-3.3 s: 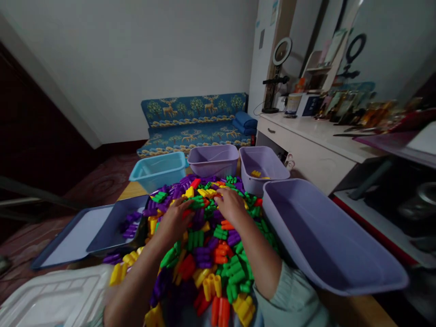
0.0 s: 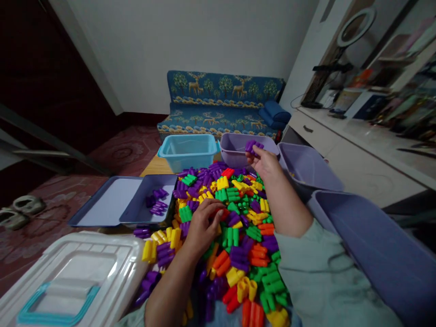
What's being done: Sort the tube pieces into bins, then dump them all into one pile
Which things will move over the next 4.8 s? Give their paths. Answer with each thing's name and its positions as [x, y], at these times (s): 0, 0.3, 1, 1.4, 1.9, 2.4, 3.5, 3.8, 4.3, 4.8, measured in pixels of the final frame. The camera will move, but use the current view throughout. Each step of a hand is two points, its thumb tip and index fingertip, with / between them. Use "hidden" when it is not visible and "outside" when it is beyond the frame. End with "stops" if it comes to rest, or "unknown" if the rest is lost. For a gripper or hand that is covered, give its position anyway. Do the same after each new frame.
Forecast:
bunch of green tube pieces: [231, 237] [231, 237] [231, 237] [231, 237] [231, 237] [231, 237] [221, 231] [223, 232] [231, 237] [227, 238]
left hand: [222, 211]/[228, 210] [222, 212]/[228, 211] [222, 212]/[228, 212] [221, 211]/[228, 210] [181, 223]/[187, 208] [186, 220]/[186, 217] [230, 233]/[224, 225] [229, 231]/[223, 218] [230, 241]/[230, 223] [224, 233]/[225, 216]
right hand: [253, 147]/[255, 148] [255, 144]/[255, 142] [249, 247]/[244, 228] [227, 246]/[230, 223] [238, 239]/[239, 230] [236, 239]/[235, 234] [260, 241]/[260, 236] [276, 237]/[274, 227] [231, 248]/[231, 228] [229, 248]/[228, 223]

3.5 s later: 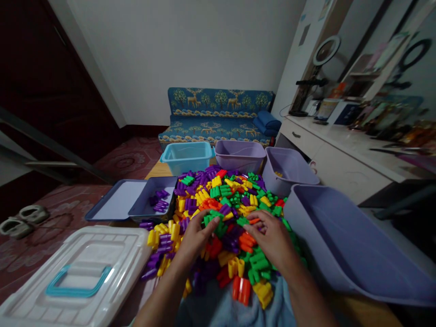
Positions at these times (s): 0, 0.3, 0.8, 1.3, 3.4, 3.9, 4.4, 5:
bunch of green tube pieces: [215, 221] [216, 221] [222, 224] [219, 225] [197, 156] hidden hidden hidden
left hand: [221, 218]/[217, 215] [219, 216]/[216, 209] [220, 222]/[221, 211] [215, 216]/[218, 206] [194, 146]/[196, 151] [195, 157]/[196, 157] [207, 253]/[213, 227] [203, 283]/[208, 250]
right hand: [246, 224]/[246, 221] [260, 222]/[259, 216] [222, 231]/[223, 216] [220, 231]/[220, 213] [200, 151]/[198, 151] [207, 156]/[208, 154] [250, 227]/[246, 218] [233, 256]/[225, 234]

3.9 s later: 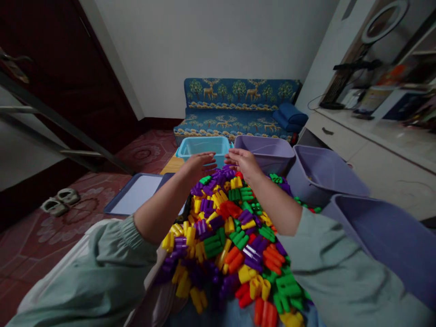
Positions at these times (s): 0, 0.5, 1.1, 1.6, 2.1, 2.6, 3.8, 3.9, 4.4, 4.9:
purple tube pieces: hidden [258, 264] [258, 264] [258, 264] [258, 264] [258, 264] [257, 253] [258, 253] [271, 238] [270, 236]
left hand: [215, 155]/[215, 154] [227, 269]/[235, 239] [221, 298]/[227, 264] [223, 286]/[224, 282] [236, 295]/[236, 276] [215, 244]/[212, 231] [250, 244]/[240, 230] [250, 243]/[242, 229] [230, 222]/[230, 205] [231, 232]/[235, 215]
right hand: [228, 154]/[228, 152] [280, 245]/[274, 231] [257, 274]/[248, 247] [257, 261]/[251, 245] [257, 262]/[246, 242] [256, 254]/[251, 238] [249, 250]/[247, 238] [250, 251]/[248, 238] [274, 234]/[269, 227] [268, 230]/[267, 222]

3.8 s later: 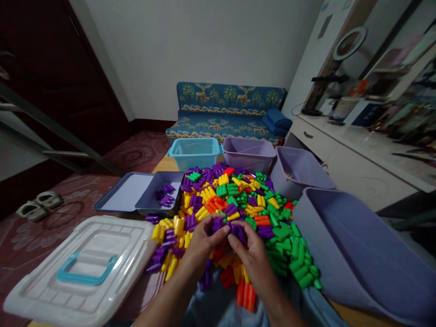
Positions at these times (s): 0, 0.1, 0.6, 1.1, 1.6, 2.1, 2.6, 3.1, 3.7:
purple tube pieces: [236, 233] [236, 232] [248, 221] [248, 220] [237, 213] [241, 214] [241, 215] [239, 216] [238, 216]
left hand: [231, 227]/[225, 219] [231, 227]/[227, 218] [216, 213]/[216, 198] [218, 223]/[221, 207] [217, 224]/[220, 208] [188, 202]/[194, 194] [163, 207]/[175, 189] [166, 201]/[174, 194] [174, 204]/[177, 199]
right hand: [231, 234]/[231, 226] [232, 235]/[232, 226] [253, 220]/[249, 215] [249, 218]/[248, 211] [241, 209]/[241, 204] [240, 210]/[241, 206] [240, 212]/[242, 208] [238, 214]/[238, 208] [237, 214]/[238, 209]

